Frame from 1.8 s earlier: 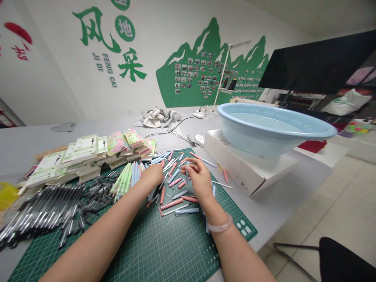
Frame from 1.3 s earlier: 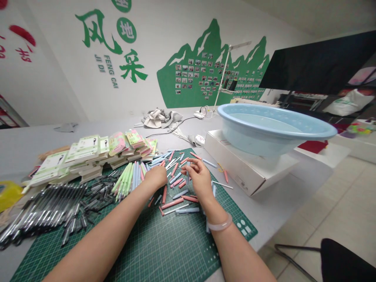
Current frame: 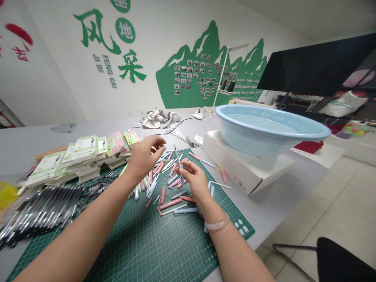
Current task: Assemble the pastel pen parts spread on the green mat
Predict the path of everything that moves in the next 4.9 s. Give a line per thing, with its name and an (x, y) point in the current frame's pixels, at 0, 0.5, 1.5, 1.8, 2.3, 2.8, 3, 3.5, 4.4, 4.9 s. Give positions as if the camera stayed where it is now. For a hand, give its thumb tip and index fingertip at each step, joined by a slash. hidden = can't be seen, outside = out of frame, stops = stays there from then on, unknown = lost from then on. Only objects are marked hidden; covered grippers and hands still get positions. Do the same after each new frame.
light blue pen barrel: (180, 167) (182, 169) (177, 172) (177, 172) (173, 178) (171, 186) (171, 186) (166, 179) (177, 170) (181, 173)
white pen refill: (177, 154) (180, 154) (174, 157) (172, 156) (171, 162) (168, 165) (167, 165) (155, 160) (157, 174) hidden
left hand: (165, 149)/(168, 144) (171, 193)/(172, 195) (177, 157)/(177, 157) (175, 156)/(175, 157) (171, 162)/(172, 164) (169, 161)/(169, 163) (167, 160)/(169, 163) (152, 153)/(155, 155) (163, 176)/(161, 180) (176, 177)/(173, 177)
right hand: (180, 169)/(180, 164) (181, 169)/(182, 164) (176, 172)/(176, 167) (175, 173)/(176, 167) (172, 177)/(172, 171) (171, 177)/(168, 173) (171, 177)/(169, 173) (167, 184)/(167, 180) (175, 174)/(178, 168) (185, 170)/(188, 169)

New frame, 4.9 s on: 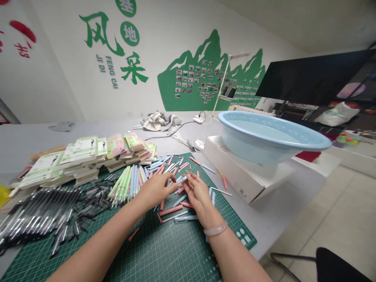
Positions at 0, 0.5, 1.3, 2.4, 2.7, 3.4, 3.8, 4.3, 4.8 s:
light blue pen barrel: (183, 179) (180, 175) (175, 177) (184, 178) (183, 181) (172, 188) (178, 185) (178, 180) (172, 183)
white pen refill: hidden hidden hidden hidden (154, 196) (156, 191) (157, 188) (158, 172) (164, 169)
left hand: (179, 183)/(176, 183) (170, 172)/(169, 176) (166, 171)/(163, 179) (170, 182)/(174, 183) (155, 184)/(155, 184) (161, 185)/(159, 185) (164, 182)/(160, 184) (154, 161)/(154, 161) (162, 164)/(162, 162)
right hand: (187, 175)/(190, 174) (188, 174)/(187, 173) (183, 177)/(182, 173) (186, 172)/(185, 166) (183, 175)/(183, 169) (174, 188)/(169, 185) (176, 186)/(173, 182) (177, 183)/(175, 179) (171, 188)/(169, 184)

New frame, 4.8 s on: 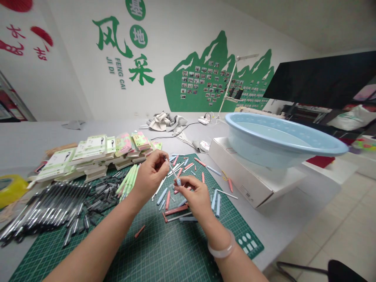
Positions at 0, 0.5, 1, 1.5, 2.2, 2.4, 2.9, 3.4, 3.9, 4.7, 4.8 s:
light blue pen barrel: (179, 183) (178, 189) (179, 191) (182, 191) (181, 196) (181, 196) (179, 194) (183, 192) stops
light blue pen cap section: hidden hidden hidden (163, 197) (163, 197) (163, 197) (163, 197) (163, 197) (165, 161) (172, 157) (173, 157)
white pen refill: (172, 168) (175, 175) (175, 175) (180, 174) (174, 182) (174, 181) (176, 178) (179, 177) stops
left hand: (170, 163)/(170, 161) (175, 170)/(175, 172) (177, 173)/(174, 174) (165, 172)/(167, 165) (168, 160)/(171, 154) (169, 161)/(171, 155) (179, 169)/(181, 158) (169, 186)/(166, 186) (165, 160)/(163, 160) (170, 154)/(169, 154) (172, 156)/(171, 155)
right hand: (177, 187)/(176, 183) (176, 188)/(173, 182) (177, 184)/(174, 178) (181, 179)/(176, 178) (175, 185)/(171, 185) (176, 184)/(171, 184) (177, 183)/(173, 180) (181, 181)/(178, 178) stops

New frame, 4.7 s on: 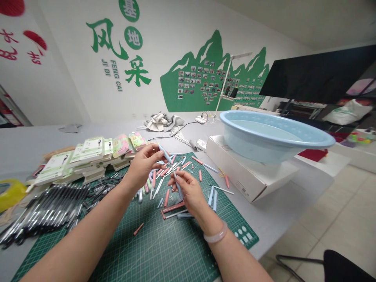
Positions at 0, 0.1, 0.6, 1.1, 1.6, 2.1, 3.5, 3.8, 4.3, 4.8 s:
light blue pen barrel: (179, 190) (179, 191) (179, 188) (180, 189) (178, 187) (176, 187) (173, 192) (168, 183) (168, 182) (165, 182)
light blue pen cap section: (165, 154) (166, 155) (170, 162) (174, 168) (171, 166) (169, 165) (165, 171) (160, 170) (160, 169) (154, 167)
left hand: (165, 153)/(164, 152) (166, 154)/(166, 154) (171, 159)/(170, 158) (175, 167)/(175, 167) (174, 168)/(174, 158) (175, 169)/(174, 163) (165, 165)/(167, 163) (157, 163)/(160, 161) (157, 163)/(159, 162) (149, 156)/(154, 154)
right hand: (177, 178)/(173, 175) (177, 178)/(173, 175) (177, 177)/(175, 174) (176, 179)/(175, 181) (176, 176)/(171, 180) (175, 177)/(171, 181) (173, 181)/(167, 175) (170, 189)/(166, 177) stops

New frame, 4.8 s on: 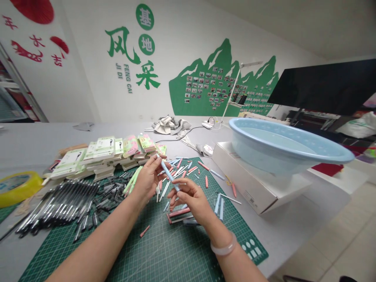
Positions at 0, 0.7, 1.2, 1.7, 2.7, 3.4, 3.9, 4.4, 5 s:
light blue pen barrel: (176, 186) (175, 189) (175, 190) (181, 186) (178, 187) (175, 194) (174, 188) stops
light blue pen cap section: (166, 170) (167, 170) (170, 174) (174, 175) (168, 174) stops
left hand: (161, 159)/(165, 157) (165, 159)/(169, 162) (170, 164)/(174, 168) (173, 164)/(175, 170) (164, 160)/(166, 169) (166, 161)/(168, 171) (167, 163)/(169, 172) (169, 164)/(168, 172) (171, 165)/(167, 168)
right hand: (178, 193)/(174, 183) (174, 200)/(177, 185) (177, 193)/(173, 197) (180, 190)/(181, 192) (183, 195)/(175, 184) (178, 194)/(172, 190) (175, 194)/(173, 190) (175, 194)/(174, 189) (170, 197)/(173, 192)

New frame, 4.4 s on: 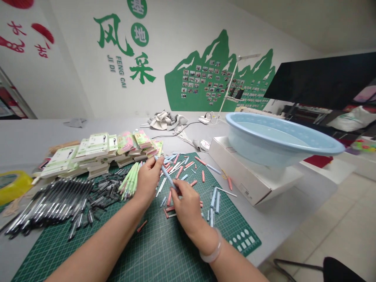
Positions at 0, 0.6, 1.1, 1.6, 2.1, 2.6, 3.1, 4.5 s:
light blue pen barrel: (173, 185) (170, 185) (172, 186) (171, 187) (168, 193) (168, 193) (171, 193) (166, 188)
left hand: (165, 160)/(164, 168) (167, 161)/(163, 164) (165, 159)/(156, 165) (166, 160)/(163, 164) (167, 164)/(164, 170) (168, 163)/(164, 169) (166, 162)/(166, 169) (160, 156)/(155, 161)
right hand: (172, 189)/(170, 185) (167, 193)/(169, 188) (166, 195)/(172, 187) (167, 194)/(172, 188) (168, 195)/(164, 195) (167, 194)/(164, 195) (173, 189)/(164, 192) (163, 198)/(171, 194)

